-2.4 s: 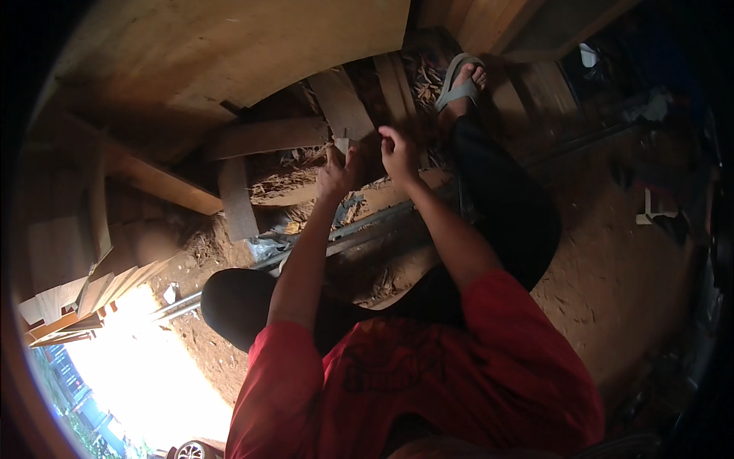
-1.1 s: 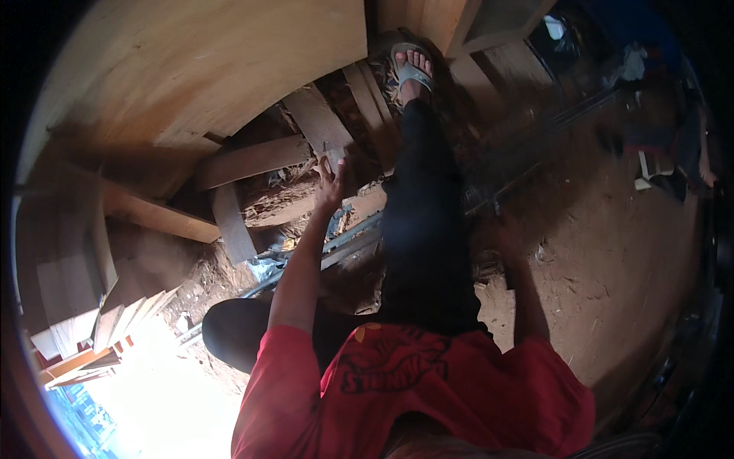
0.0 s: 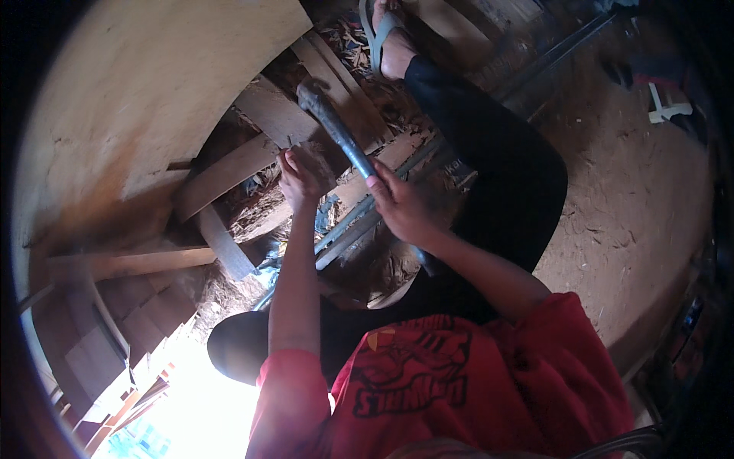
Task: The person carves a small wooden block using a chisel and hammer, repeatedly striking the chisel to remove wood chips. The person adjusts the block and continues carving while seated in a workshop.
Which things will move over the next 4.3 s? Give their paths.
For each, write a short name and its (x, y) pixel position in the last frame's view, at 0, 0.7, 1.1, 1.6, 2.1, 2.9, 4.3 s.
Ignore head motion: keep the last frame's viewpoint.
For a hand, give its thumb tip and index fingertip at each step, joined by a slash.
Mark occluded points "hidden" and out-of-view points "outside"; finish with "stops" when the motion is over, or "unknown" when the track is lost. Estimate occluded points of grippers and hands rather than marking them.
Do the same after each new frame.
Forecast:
small chiseled wooden block: (312, 164) (312, 164) (310, 167) (309, 170) (309, 169) (307, 168) (253, 178)
claw hammer with blue handle: (360, 163) (361, 182) (361, 183) (362, 174) (364, 166) (365, 162) (349, 153)
left hand: (288, 151)/(290, 149) (285, 153)/(286, 149) (283, 154)/(280, 151) (280, 155)/(280, 153) (276, 157)/(275, 157) (273, 155)/(273, 153) (213, 185)/(229, 162)
right hand: (373, 181)/(368, 169) (365, 192)/(363, 176) (361, 190)/(361, 174) (365, 185)/(364, 171) (368, 181)/(365, 168) (365, 168)/(368, 158) (363, 176)/(353, 152)

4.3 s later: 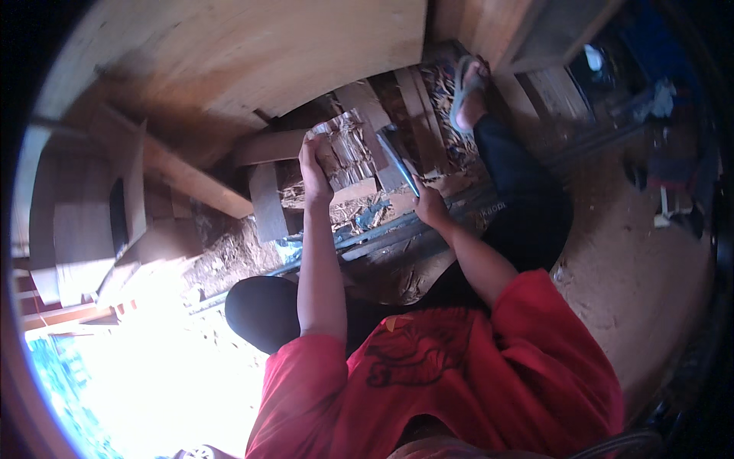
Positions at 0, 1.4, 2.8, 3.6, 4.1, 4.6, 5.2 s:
small chiseled wooden block: (342, 150) (326, 116) (344, 117) (374, 138) (390, 129) (400, 127) (404, 135)
claw hammer with blue handle: (406, 174) (411, 190) stops
left hand: (309, 138)/(326, 130) (324, 133)/(298, 120) (291, 119)/(306, 104) (337, 112)/(340, 91) (365, 113)/(352, 96) (354, 109)/(340, 105) (360, 118)/(352, 115)
right hand: (413, 196)/(412, 174) (347, 115)/(352, 110) (430, 104)/(430, 98) (376, 142)/(395, 93) (389, 143)/(429, 86) (395, 140)/(447, 90) (409, 146)/(443, 112)

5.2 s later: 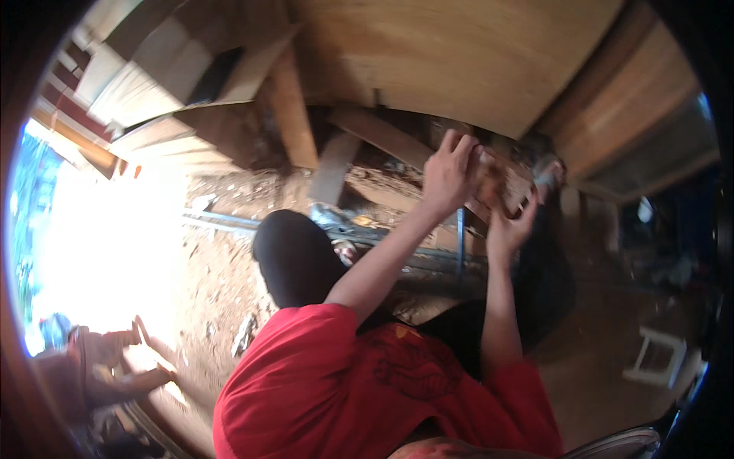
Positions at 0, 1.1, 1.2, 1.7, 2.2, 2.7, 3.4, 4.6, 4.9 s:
small chiseled wooden block: (495, 184) (474, 198) (466, 200) (445, 217) (408, 182) (371, 131) (368, 117) (393, 92) (389, 93)
left hand: (479, 151)/(474, 145) (451, 218)/(443, 171) (444, 215)/(434, 168) (423, 225)/(419, 173) (379, 146)/(392, 126) (351, 105)/(359, 99) (341, 91)/(361, 95) (364, 97)/(363, 80) (366, 96)/(365, 79)
right hand: (490, 195)/(526, 186) (480, 207)/(499, 181) (473, 210)/(492, 183) (481, 230)/(489, 192) (446, 181)/(446, 156) (402, 117)/(408, 113) (394, 137)/(389, 114) (425, 103)/(421, 84) (426, 105)/(421, 85)

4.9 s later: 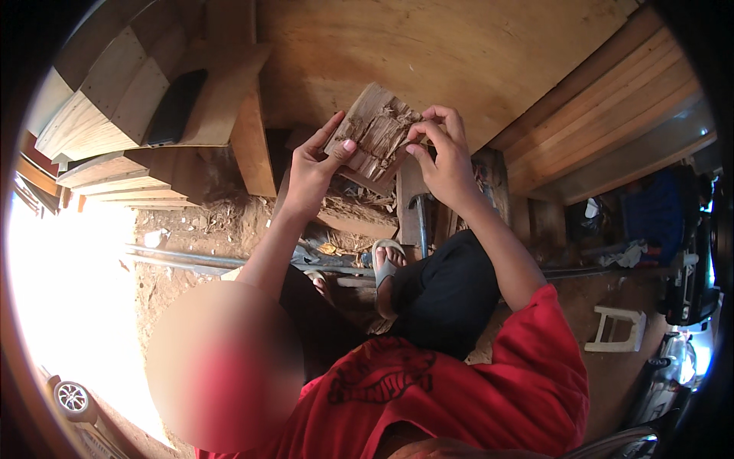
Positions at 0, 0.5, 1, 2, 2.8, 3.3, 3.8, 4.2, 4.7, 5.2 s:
small chiseled wooden block: (374, 134) (374, 142) (384, 168) (411, 230) (416, 233) (412, 230) (414, 225) (426, 217) stops
wooden-handled chisel: hidden hidden hidden hidden hidden hidden hidden (481, 247) (451, 228) (444, 223)
left hand: (352, 140)/(344, 115) (348, 139)/(342, 115) (359, 151)/(360, 137) (379, 221)/(374, 219) (386, 224)/(383, 221) (370, 225)/(366, 223) (383, 226)/(378, 220) (389, 217)/(390, 211) (392, 220)/(395, 213) (398, 227)/(394, 220)
right hand: (410, 147)/(409, 129) (403, 152)/(411, 104) (417, 148)/(408, 130) (454, 254)/(462, 242) (432, 228)/(435, 222) (459, 313)/(474, 319) (478, 315)/(492, 316) (488, 252)/(508, 249) (449, 235)/(466, 223) (442, 231)/(459, 217)

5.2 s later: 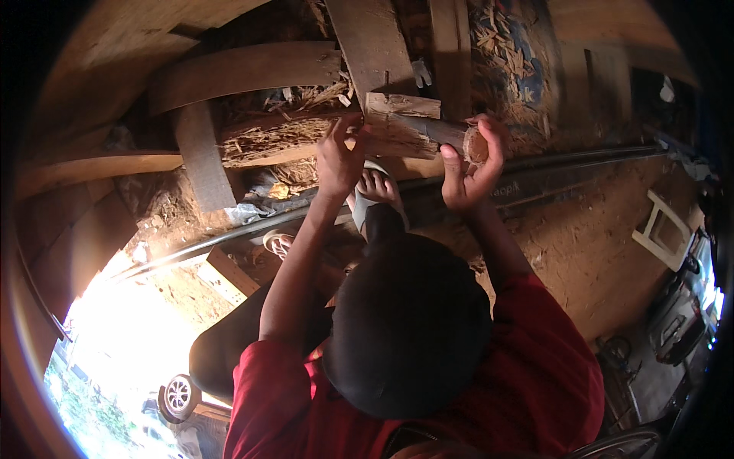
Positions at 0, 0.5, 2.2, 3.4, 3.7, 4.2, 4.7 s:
claw hammer with blue handle: (443, 147) (443, 147) (443, 147) (443, 147) (449, 144) (457, 116) (476, 175)
wooden-handled chisel: (442, 131) (434, 138) (432, 160) (422, 171) (373, 160) (377, 123) (366, 115)
left hand: (368, 127)/(359, 115) (371, 133)/(363, 124) (372, 136)/(364, 127) (421, 181)/(434, 129) (415, 157)/(402, 153) (416, 132)/(403, 130) (403, 120)/(398, 115)
right hand: (441, 145)/(471, 120) (434, 154)/(459, 131) (426, 182)/(458, 167) (411, 213)/(408, 158) (447, 165)/(464, 142) (458, 162)/(464, 151) (508, 243)/(515, 222)

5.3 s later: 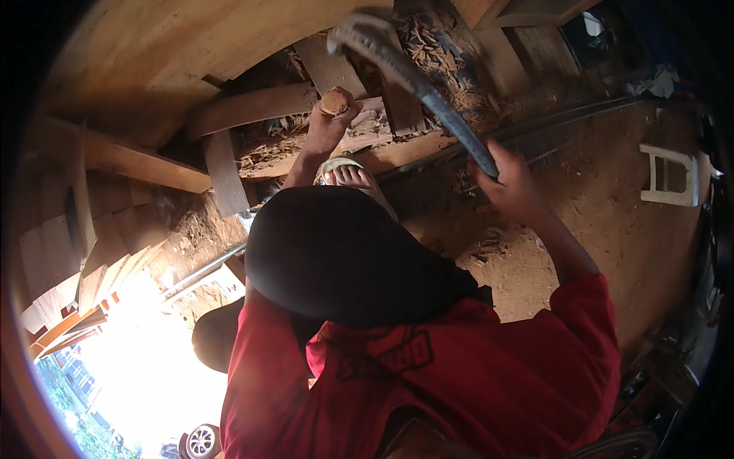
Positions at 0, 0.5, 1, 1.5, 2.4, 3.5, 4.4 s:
claw hammer with blue handle: (430, 98) (422, 83) (411, 104) (412, 96) (404, 118) (454, 160) (462, 161)
wooden-handled chisel: (334, 106) (328, 87) (332, 84) (333, 88) (334, 94) (334, 103) (334, 103)
left hand: (359, 106)/(353, 108) (356, 89)/(349, 90) (359, 87)/(355, 86) (360, 88)/(357, 88) (353, 112)/(342, 85) outside (368, 224)/(364, 180)
right hand: (472, 169)/(468, 150) (458, 152)/(455, 131) (469, 152)/(465, 131) (466, 153)/(465, 132) (448, 175)/(444, 152) (444, 167)/(447, 171) (464, 158)/(473, 143)

